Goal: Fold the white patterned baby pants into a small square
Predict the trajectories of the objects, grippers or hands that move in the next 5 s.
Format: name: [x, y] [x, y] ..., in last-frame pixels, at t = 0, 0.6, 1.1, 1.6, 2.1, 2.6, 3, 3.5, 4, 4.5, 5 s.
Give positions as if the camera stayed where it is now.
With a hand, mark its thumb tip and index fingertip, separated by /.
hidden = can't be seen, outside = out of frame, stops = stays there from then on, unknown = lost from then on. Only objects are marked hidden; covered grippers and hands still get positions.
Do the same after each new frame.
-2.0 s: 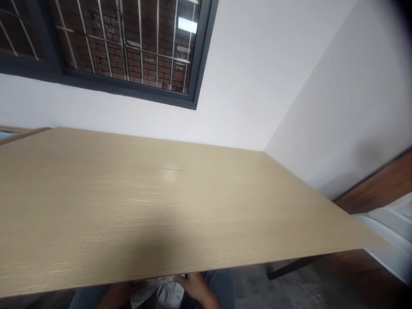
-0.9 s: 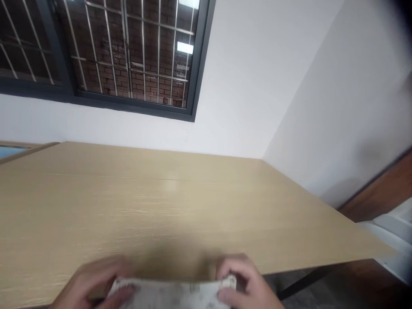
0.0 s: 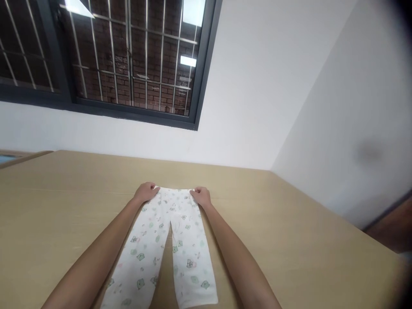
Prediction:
white patterned baby pants: [169, 236] [171, 234] [165, 231] [163, 228] [152, 235] [146, 243] [149, 238] [162, 234] [168, 221] [168, 226] [170, 224]
left hand: [160, 188]/[152, 191] [176, 193]/[170, 195] [217, 279]/[214, 263] [198, 263]/[207, 266] [136, 247]/[137, 249] [119, 274]/[122, 264] [139, 291]/[147, 285] [186, 285]/[178, 292] [190, 295]/[213, 280] [193, 292]/[213, 274] [194, 292]/[211, 275]
right hand: [192, 192]/[197, 196] [191, 191]/[193, 193] [193, 191]/[190, 190] [195, 189]/[193, 187] [172, 179]/[171, 179] unknown

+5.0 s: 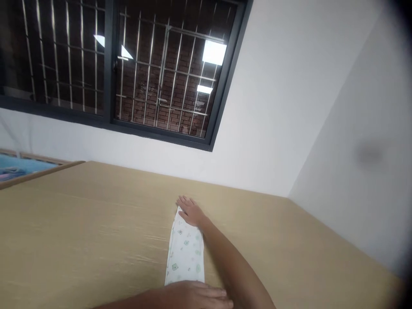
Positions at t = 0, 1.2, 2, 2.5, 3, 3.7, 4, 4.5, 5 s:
white patterned baby pants: [185, 247] [189, 255] [188, 236] [187, 222] [187, 225] stops
left hand: outside outside/[196, 281] [181, 237]/[176, 242] [181, 207]/[177, 210] [195, 212]/[194, 208] [187, 218]/[188, 208] [177, 215]/[177, 208] [185, 248]/[184, 234] [182, 230]/[177, 232]
right hand: [181, 211]/[177, 202] [202, 272]/[199, 276] [197, 239]/[197, 236] [195, 209]/[195, 210] [183, 223]/[181, 208] [194, 221]/[192, 211] [199, 220]/[199, 214] [195, 243]/[192, 234] [195, 227]/[193, 231]

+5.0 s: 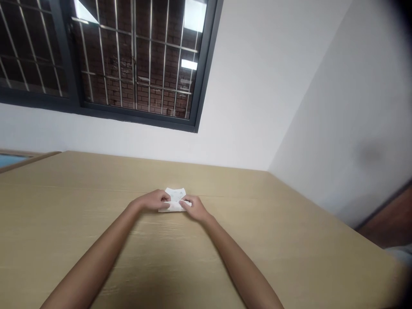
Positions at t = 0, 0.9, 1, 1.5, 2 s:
left hand: [169, 205]/[164, 207] [171, 187]/[171, 188] [174, 187]/[174, 191] [175, 194]/[174, 190] [172, 194]/[170, 189]
right hand: [180, 201]/[179, 205] [176, 187]/[176, 191] [172, 192]/[170, 191] [174, 196]/[173, 190] [182, 198]/[184, 191]

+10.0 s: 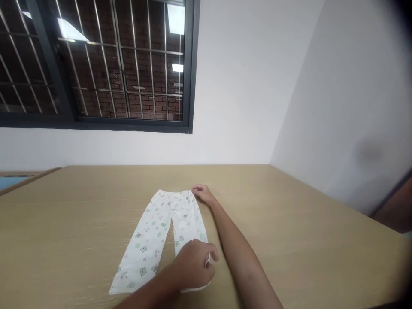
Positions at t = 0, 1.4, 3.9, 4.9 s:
white patterned baby pants: [164, 233] [145, 245] [169, 237] [167, 231]
left hand: [205, 270]/[217, 265] [118, 280]/[122, 275] outside/[171, 281] [157, 273]/[163, 266]
right hand: [192, 191]/[191, 190] [153, 204]/[149, 204] [166, 197]/[163, 189] [181, 259]/[180, 260]

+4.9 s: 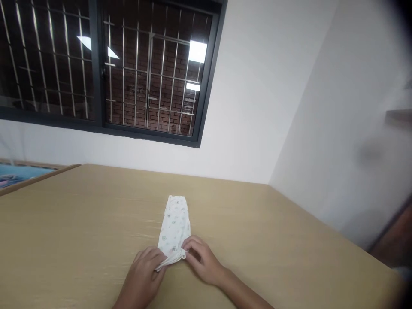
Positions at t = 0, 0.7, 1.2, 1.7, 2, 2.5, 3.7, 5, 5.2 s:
white patterned baby pants: [174, 230] [175, 221] [178, 212] [178, 213] [179, 214] [180, 215] [179, 211] [182, 214] [182, 214]
left hand: [164, 265]/[168, 260] [172, 213]/[170, 215] [171, 198]/[171, 198] [183, 201]/[183, 199] [183, 204]/[182, 199] [178, 209]/[179, 200] [167, 226]/[171, 226] [186, 203]/[185, 204] [184, 206]/[183, 204]
right hand: [186, 253]/[184, 255] [184, 217]/[184, 220] [185, 199]/[186, 203] [172, 212]/[171, 200] [173, 215]/[172, 201] [179, 209]/[178, 200] [185, 221]/[185, 221] [178, 208]/[176, 202] [181, 208]/[179, 201]

